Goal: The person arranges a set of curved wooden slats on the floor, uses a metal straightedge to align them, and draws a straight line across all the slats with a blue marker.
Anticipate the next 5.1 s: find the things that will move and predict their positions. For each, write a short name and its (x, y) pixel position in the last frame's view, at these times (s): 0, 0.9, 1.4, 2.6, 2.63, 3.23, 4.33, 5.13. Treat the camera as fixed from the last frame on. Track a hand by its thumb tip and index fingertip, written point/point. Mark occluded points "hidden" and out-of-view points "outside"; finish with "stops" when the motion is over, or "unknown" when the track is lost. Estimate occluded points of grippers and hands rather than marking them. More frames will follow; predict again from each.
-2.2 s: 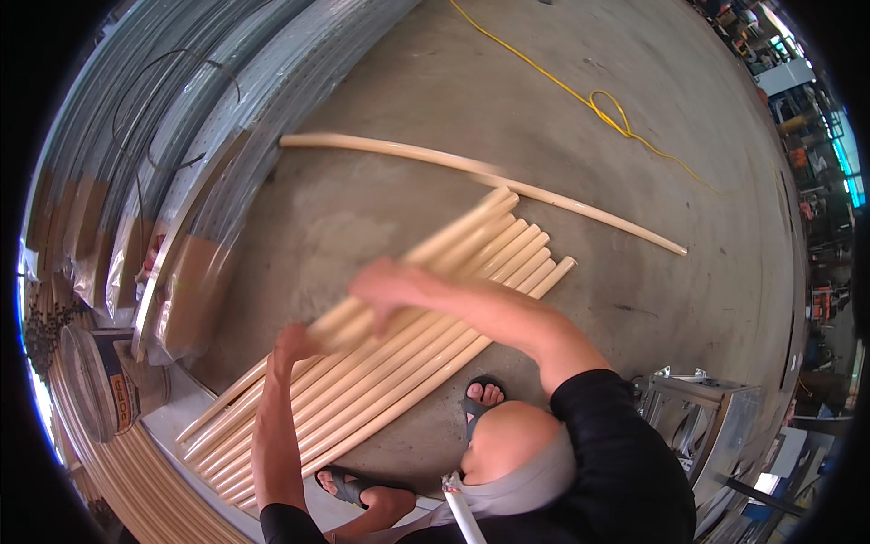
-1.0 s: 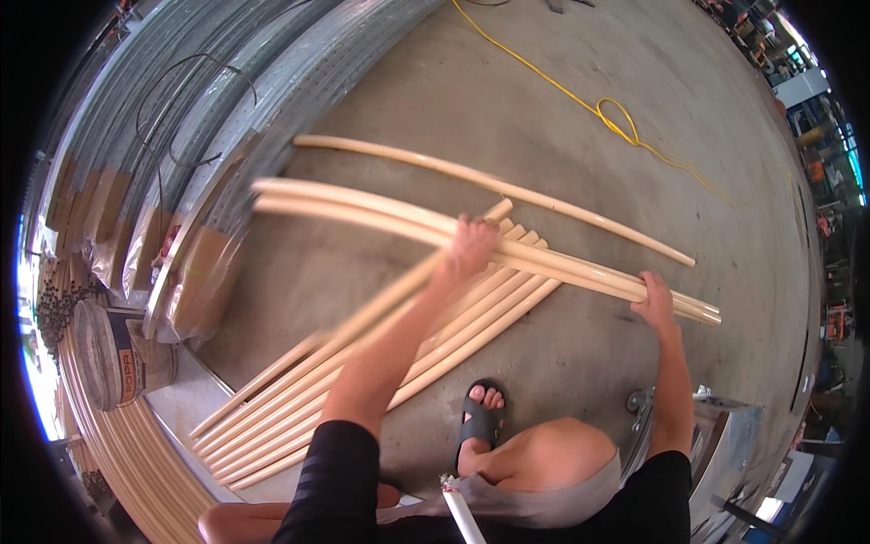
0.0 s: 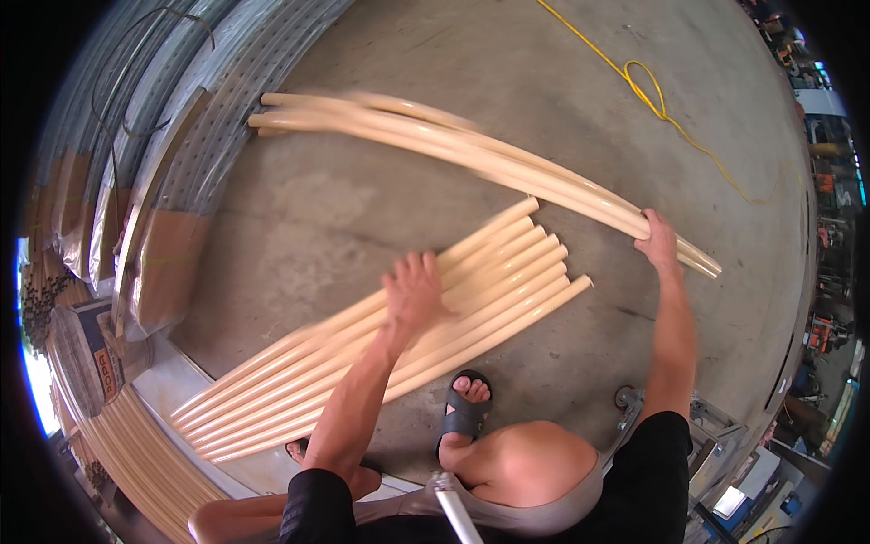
bunch of wooden slats: (500, 166) (495, 170) (471, 186) (561, 223) (561, 223) (561, 223) (561, 223) (527, 194)
bunch of wooden slats: (387, 309) (385, 336) (362, 338) (425, 335) (421, 337) (455, 353) (465, 218) (486, 235)
left hand: (457, 318)/(422, 259) (449, 334)/(444, 295) (441, 339)/(433, 297) (297, 389)/(304, 344) (283, 397)/(284, 351) (354, 389)/(352, 359) (450, 241)/(441, 194) (447, 265)/(452, 218)
right hand: (640, 240)/(643, 214) (595, 219)/(601, 198) (594, 251)/(597, 234) (471, 341)/(463, 323) (470, 346)/(464, 330) (591, 335)/(591, 315) (644, 310)/(643, 286) (571, 197)/(587, 178)

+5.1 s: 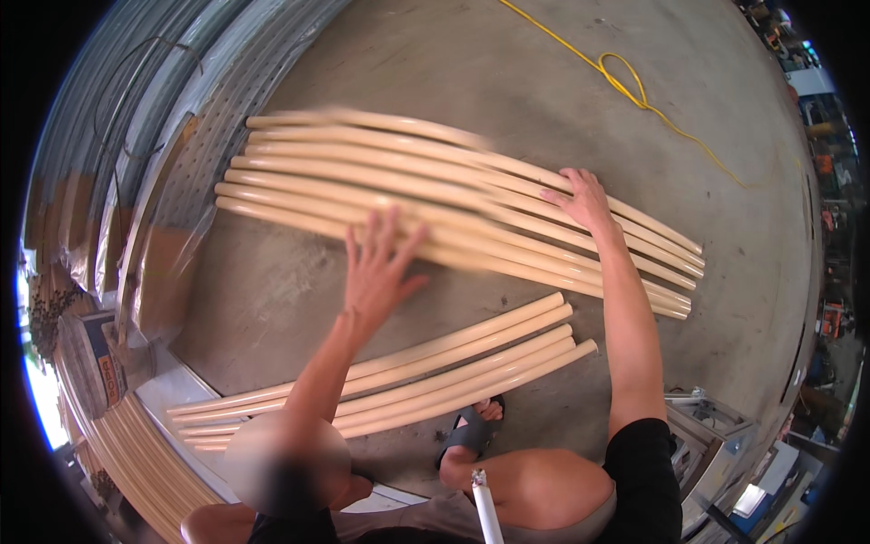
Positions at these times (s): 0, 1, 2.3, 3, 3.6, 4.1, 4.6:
bunch of wooden slats: (496, 190) (459, 181) (505, 190) stops
bunch of wooden slats: (469, 239) (456, 220) (488, 230) stops
bunch of wooden slats: (408, 381) (408, 381) (377, 398) (387, 409) (462, 383) (453, 360) (460, 356)
metal wheeled cart: (700, 442) (700, 442) (700, 442) (700, 442) (700, 442) (700, 442) (691, 484)
left hand: (423, 268)/(422, 219) (427, 245)/(439, 203) (281, 439)/(267, 396) (283, 438)/(276, 421) (343, 392)/(343, 376) (361, 353)/(366, 343) (366, 345)/(374, 329)
right hand: (550, 193)/(566, 173) (575, 210)/(580, 202) (482, 381)/(476, 347) (493, 401)/(485, 379) (591, 380)/(596, 365) (640, 449)/(682, 437) (659, 510)/(699, 500)

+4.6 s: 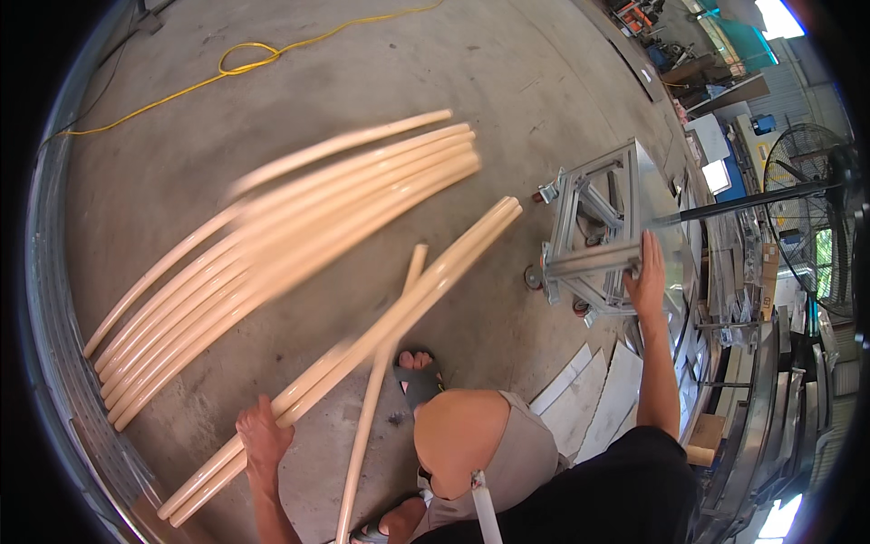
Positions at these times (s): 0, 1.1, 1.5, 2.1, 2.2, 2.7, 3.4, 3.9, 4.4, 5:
bunch of wooden slats: (356, 354) (317, 361) (309, 333) (296, 316) (285, 316) (276, 311) (290, 329) (290, 329) (278, 341) (275, 366)
single wooden slat: (372, 394) (372, 394) (376, 398) (405, 449) (404, 455) (371, 432) (335, 381) (285, 384) (259, 424) (242, 434)
metal wheeled cart: (605, 231) (588, 186) stops
left hand: (280, 425)/(269, 411) (260, 397)/(252, 377) (246, 373)/(240, 351) (285, 359)/(282, 331) (272, 361)/(268, 328) (260, 333)/(249, 311) (203, 477)/(188, 455) (208, 449)/(198, 431) (217, 457)/(205, 440) (197, 455)/(187, 436)
right hand: (625, 270)/(644, 228) (590, 187)/(599, 163) (391, 390)/(376, 380) (438, 404)/(442, 372) (438, 410)/(442, 380) (449, 339)/(456, 318) (444, 312)/(439, 301) (430, 304)/(420, 294) (368, 330)/(346, 305) (355, 347)/(325, 328)

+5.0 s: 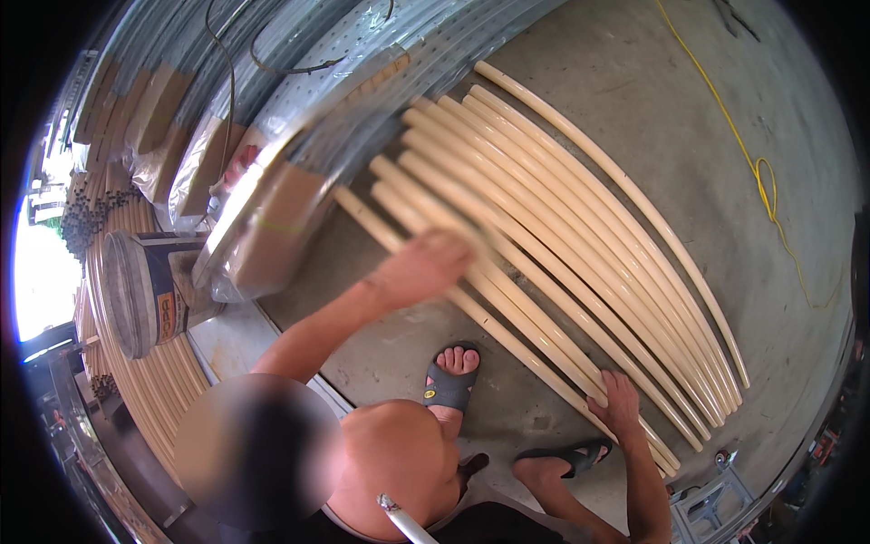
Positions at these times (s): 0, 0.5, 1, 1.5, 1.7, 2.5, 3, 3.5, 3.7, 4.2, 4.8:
bunch of wooden slats: (600, 253) (600, 253) (600, 253) (600, 253) (600, 253) (600, 253) (600, 253) (576, 264) (564, 274) (557, 274) (557, 293)
bunch of wooden slats: (533, 310) (511, 320) (505, 329) (514, 317) (513, 317) (516, 317) (507, 309) (503, 308) (502, 310) (510, 321) (510, 321)
left hand: (442, 271)/(462, 255) (400, 252)/(414, 234) (416, 294)/(446, 245) (419, 292)/(442, 225) (420, 290)/(450, 225) (432, 285)/(457, 216) (443, 236)/(448, 205) (443, 230)/(442, 188) (445, 223)/(443, 180) (468, 203)/(448, 159) (482, 210)/(482, 171)
right hand: (592, 402)/(604, 374) (592, 392)/(591, 372) (604, 356)/(614, 340) (570, 357)/(575, 341) (570, 355)/(572, 338) (589, 321)/(597, 307) (560, 327)/(564, 313) (588, 301)/(604, 279) (580, 315)/(593, 292) (578, 312)/(594, 292) (590, 322)/(599, 313)

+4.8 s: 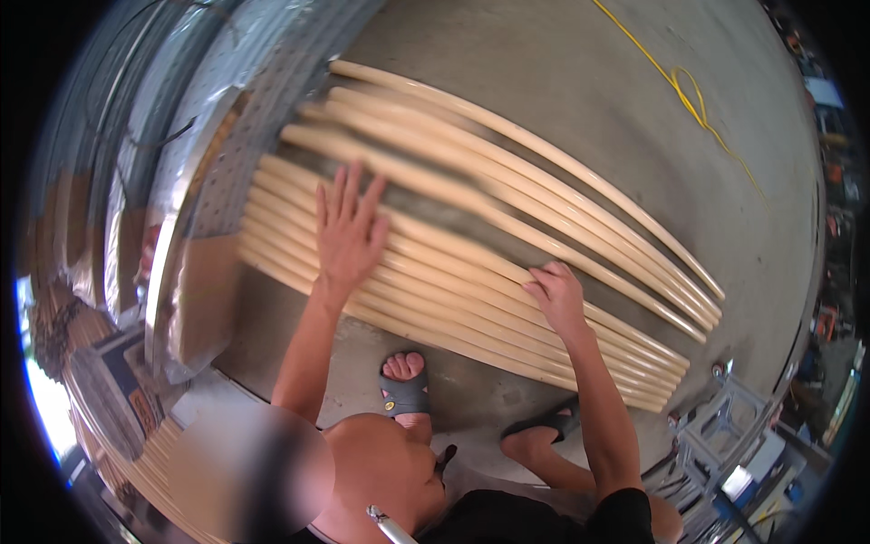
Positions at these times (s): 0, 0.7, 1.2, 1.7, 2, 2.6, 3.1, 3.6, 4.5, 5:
bunch of wooden slats: (541, 185) (541, 185) (541, 185) (534, 188) (535, 191) (511, 199) (512, 207) (564, 233) (579, 264) (501, 202)
bunch of wooden slats: (487, 267) (484, 262) (494, 246) stops
left hand: (380, 211)/(367, 172) (436, 192)/(427, 155) (411, 187)/(398, 158) (404, 190)/(391, 161) (432, 175)/(419, 140) (399, 143)/(389, 119) (371, 136)/(364, 103) (384, 146)/(385, 110) (379, 156)/(375, 134) (394, 161)/(392, 125)
right hand: (528, 287)/(537, 275) (571, 268)/(585, 240) (563, 280)/(567, 250) (580, 229)/(591, 199) (582, 233)/(587, 203) (553, 237)/(561, 209) (554, 230)/(560, 220) (532, 220)/(539, 205) (533, 231)/(537, 218) (619, 208)/(624, 192)

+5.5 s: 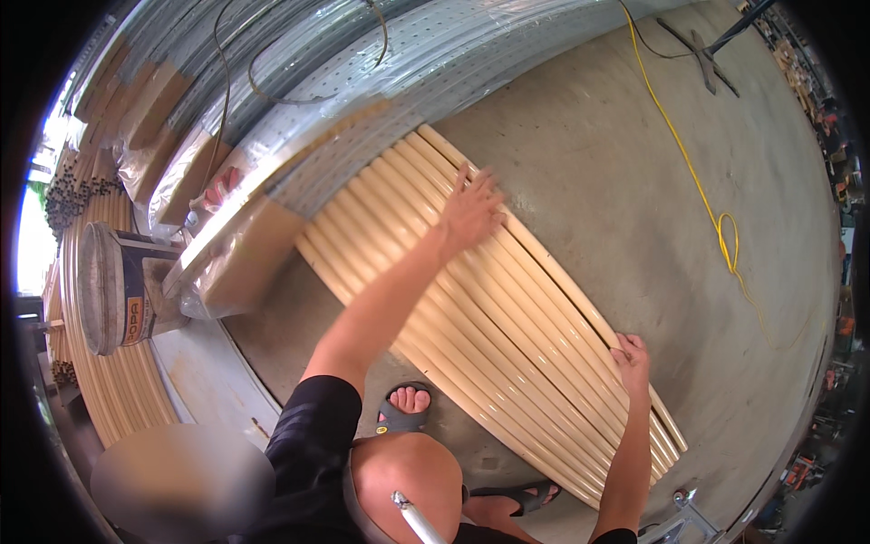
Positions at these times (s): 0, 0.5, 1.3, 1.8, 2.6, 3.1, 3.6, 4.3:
single wooden slat: (557, 272) (554, 275) (564, 278) (545, 258) stops
blue and white marker: (261, 428) (261, 428) (261, 428) (261, 428) (261, 428) (261, 428) (292, 500) (406, 328)
left hand: (506, 219)/(503, 195) (498, 219)/(494, 200) (433, 315)/(440, 287) (378, 335)/(391, 323) (367, 313)/(373, 291) (405, 382)/(398, 362) (300, 505)/(295, 503) (300, 270)/(297, 240)
right hand: (612, 352)/(617, 337) (612, 352)/(613, 338) (615, 349)/(617, 336) (613, 347)/(617, 334) (618, 325)/(622, 312) (578, 237)/(581, 232) (428, 264)/(433, 248) (428, 319)/(420, 315)

